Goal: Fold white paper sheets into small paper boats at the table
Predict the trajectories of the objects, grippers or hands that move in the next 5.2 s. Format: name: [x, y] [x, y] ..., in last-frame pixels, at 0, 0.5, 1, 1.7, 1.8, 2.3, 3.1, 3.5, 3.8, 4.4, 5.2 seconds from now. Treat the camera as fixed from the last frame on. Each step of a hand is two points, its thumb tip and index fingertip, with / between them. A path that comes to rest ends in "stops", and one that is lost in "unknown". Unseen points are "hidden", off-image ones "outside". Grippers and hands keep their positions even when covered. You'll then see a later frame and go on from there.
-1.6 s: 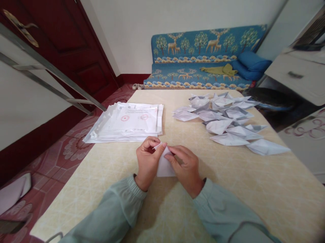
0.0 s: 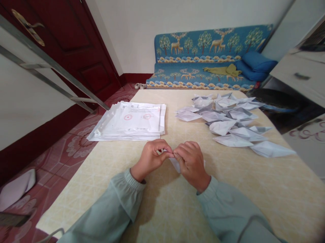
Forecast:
white folded paper boat: [175, 161] [173, 151] [172, 147] [172, 154] [172, 154] [171, 156] [174, 153] [176, 152] [193, 140] [169, 143] [181, 141]
left hand: [175, 155]/[172, 156] [166, 145]/[163, 147] [160, 140]/[158, 143] [172, 150]/[173, 146] [173, 150]/[174, 146] [170, 147]/[171, 150] [170, 146]/[167, 148] [163, 141]/[158, 147] [148, 133]/[149, 140] [176, 146]/[175, 137] [175, 146]/[177, 141]
right hand: [175, 152]/[176, 158] [177, 149]/[177, 149] [179, 147]/[181, 144] [178, 149]/[176, 148] [178, 149]/[176, 147] [178, 149]/[176, 151] [184, 146]/[181, 147] [193, 141]/[188, 144] [205, 136]/[201, 138] [179, 145]/[176, 149] [183, 144]/[188, 136]

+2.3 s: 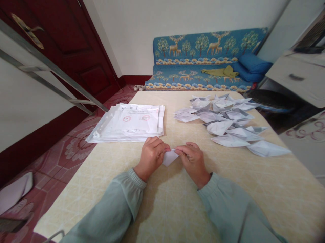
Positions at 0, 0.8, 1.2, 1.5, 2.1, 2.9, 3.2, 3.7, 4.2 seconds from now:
white folded paper boat: [170, 157] [172, 153] [174, 153] [191, 140] [167, 143] [179, 141] [174, 145] [180, 150] [170, 145]
left hand: [168, 148]/[169, 151] [168, 147]/[166, 149] [161, 142]/[156, 148] [147, 134]/[148, 142] [174, 146]/[173, 138] [172, 147]/[176, 142] [173, 146]/[175, 149] [177, 150]/[180, 151] [168, 142]/[165, 149]
right hand: [176, 150]/[174, 152] [182, 146]/[179, 148] [190, 142]/[186, 144] [203, 137]/[199, 138] [178, 145]/[174, 149] [181, 145]/[186, 137] [180, 145]/[184, 133] [182, 145]/[186, 144] [175, 149]/[179, 139]

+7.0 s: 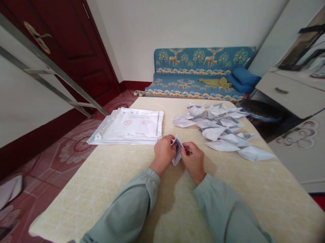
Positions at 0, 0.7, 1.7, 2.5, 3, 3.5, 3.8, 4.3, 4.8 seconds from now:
white folded paper boat: [177, 151] [183, 149] [183, 149] [182, 150] [183, 148] [183, 148] [183, 149] [186, 148] [181, 146]
left hand: [174, 144]/[174, 141] [182, 150]/[179, 141] [180, 146]/[183, 148] [184, 149]/[183, 147] [186, 152]/[186, 147] [183, 150]/[184, 147] [180, 147]/[181, 146] [183, 151]/[187, 149] [184, 149]/[184, 151]

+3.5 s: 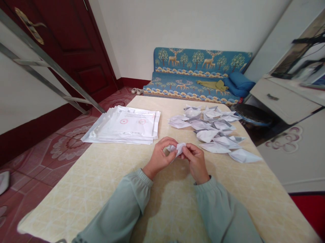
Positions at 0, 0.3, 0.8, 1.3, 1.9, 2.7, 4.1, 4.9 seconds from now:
white folded paper boat: [178, 149] [177, 150] [181, 149] [176, 147] [176, 144] [176, 145] [183, 136] [181, 140]
left hand: [178, 151]/[179, 148] [175, 148]/[175, 147] [177, 152]/[181, 150] [178, 150]/[178, 152] [176, 148]/[178, 147] [178, 151]/[177, 150] [178, 148]/[176, 154] [178, 152]/[175, 160]
right hand: [182, 148]/[181, 150] [181, 149]/[180, 151] [180, 152]/[182, 152] [178, 154]/[176, 151] [181, 151]/[178, 149] [181, 150]/[179, 151] [185, 152]/[179, 150] [187, 148]/[192, 138]

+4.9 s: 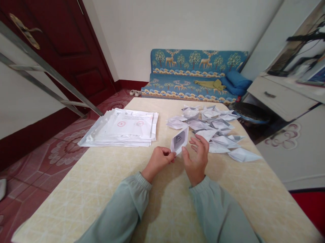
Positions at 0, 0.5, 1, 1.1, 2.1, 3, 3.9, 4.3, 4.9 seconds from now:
white folded paper boat: [179, 141] [178, 158] [176, 163] [176, 165] [166, 166] [177, 166] [173, 162] [176, 167] [185, 165]
left hand: [176, 153]/[174, 162] [174, 147]/[175, 141] [175, 151]/[171, 150] [174, 150]/[170, 150] [171, 147]/[170, 149] [174, 149]/[172, 153] [174, 148]/[176, 149] [178, 153]/[179, 153] [178, 156]/[185, 152]
right hand: [186, 149]/[190, 139] [184, 151]/[182, 152] [180, 154]/[177, 151] [181, 153]/[178, 150] [175, 155]/[173, 152] [179, 153]/[177, 155] [179, 151]/[181, 152] [181, 151]/[180, 154] [190, 146]/[187, 147]

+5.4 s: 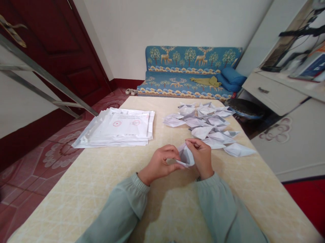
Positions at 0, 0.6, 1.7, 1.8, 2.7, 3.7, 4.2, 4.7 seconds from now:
white folded paper boat: [186, 156] [173, 151] [179, 144] [179, 143] [176, 144] [171, 144] [175, 149] [174, 150]
left hand: [184, 166]/[182, 165] [173, 148]/[170, 152] [174, 151]/[173, 140] [176, 152]/[173, 137] [174, 148]/[170, 135] [165, 142]/[164, 140] [170, 145]/[168, 144] [168, 143]/[168, 142]
right hand: [187, 142]/[186, 141] [185, 142]/[182, 141] [179, 147]/[179, 147] [182, 145]/[182, 146] [176, 150]/[175, 146] [185, 143]/[183, 140] [179, 146]/[180, 146] [175, 148]/[173, 145]

